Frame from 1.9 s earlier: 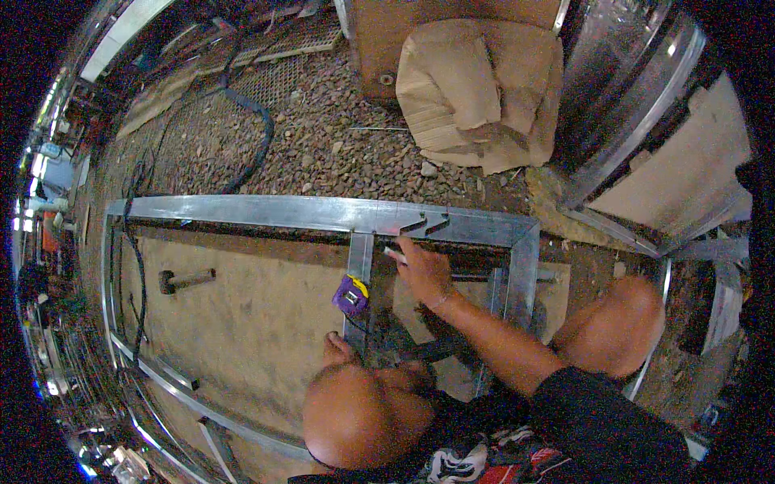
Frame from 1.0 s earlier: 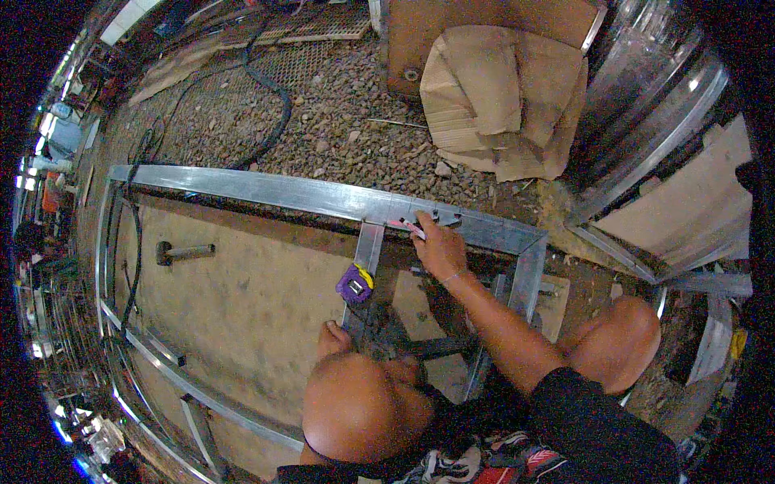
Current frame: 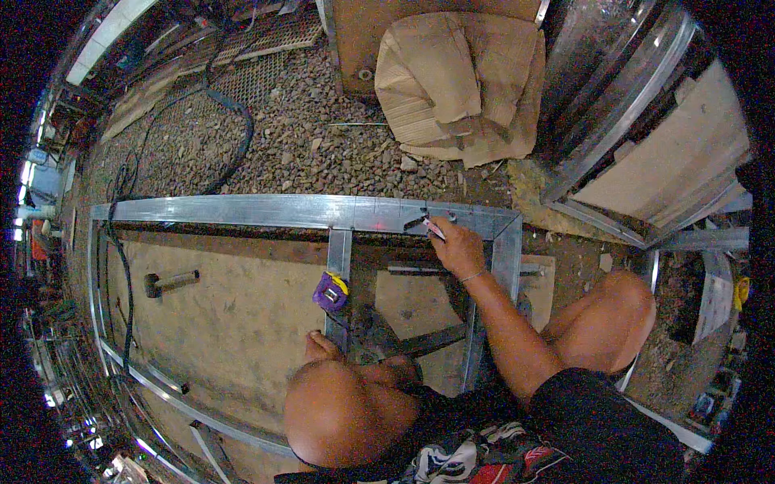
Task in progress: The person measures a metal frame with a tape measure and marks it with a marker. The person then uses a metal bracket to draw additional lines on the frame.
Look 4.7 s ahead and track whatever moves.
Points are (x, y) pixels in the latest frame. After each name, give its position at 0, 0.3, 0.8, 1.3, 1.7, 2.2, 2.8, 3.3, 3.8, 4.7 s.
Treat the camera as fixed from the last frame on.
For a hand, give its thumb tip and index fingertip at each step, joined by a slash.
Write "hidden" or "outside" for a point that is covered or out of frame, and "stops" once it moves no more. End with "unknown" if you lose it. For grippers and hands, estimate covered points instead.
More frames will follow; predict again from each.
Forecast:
white marker pen: (434, 229) (452, 223) (452, 214) (443, 226) (445, 226) (443, 227) (466, 215) (466, 210) (496, 206) (482, 215)
right hand: (430, 237)/(433, 222) (435, 238)/(450, 208) (430, 241)/(453, 202) (431, 242)/(442, 217) (432, 240)/(439, 218) (433, 242)/(439, 220) (449, 223)/(456, 207) (454, 214)/(456, 209) (494, 208)/(502, 202) (469, 217)/(475, 208)

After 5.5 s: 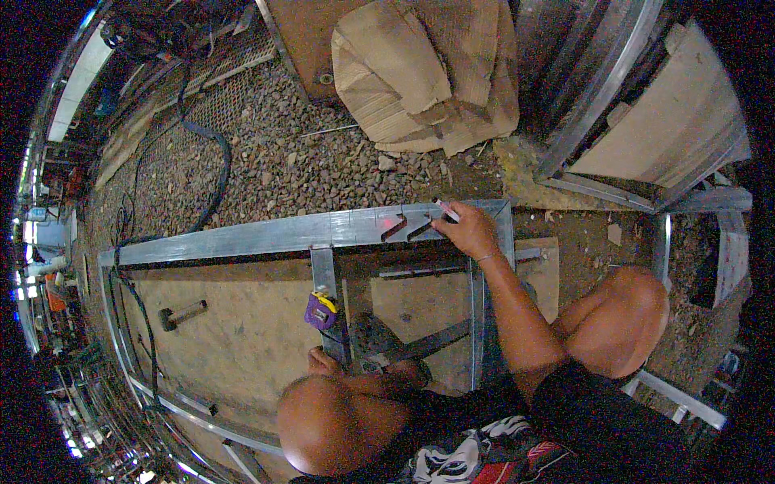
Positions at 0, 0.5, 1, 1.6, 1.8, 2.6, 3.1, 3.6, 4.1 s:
white marker pen: (448, 212) (442, 215) (442, 220) (445, 223) (446, 224) (445, 223) (464, 209) (471, 195) (470, 192)
left hand: (330, 349)/(324, 346) (335, 351)/(327, 346) (406, 265)/(395, 250) (412, 257)/(404, 246) (412, 258)/(407, 247) (411, 260)/(406, 248) (372, 307)/(367, 298) (312, 345)/(315, 343) (313, 338)/(315, 339)
right hand: (433, 226)/(447, 212) (427, 233)/(434, 203) (429, 232)/(436, 210) (433, 231)/(435, 212) (435, 231)/(435, 213) (431, 232)/(434, 211) (449, 213)/(450, 203) (453, 202)/(452, 198) (452, 200)/(452, 196)

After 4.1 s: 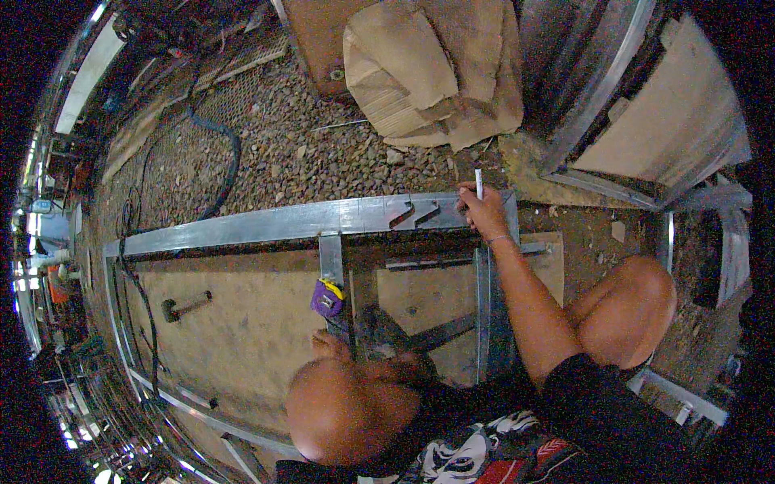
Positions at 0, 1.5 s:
white marker pen: (478, 184) (442, 231)
right hand: (461, 191)/(461, 187) (428, 231)/(438, 223)

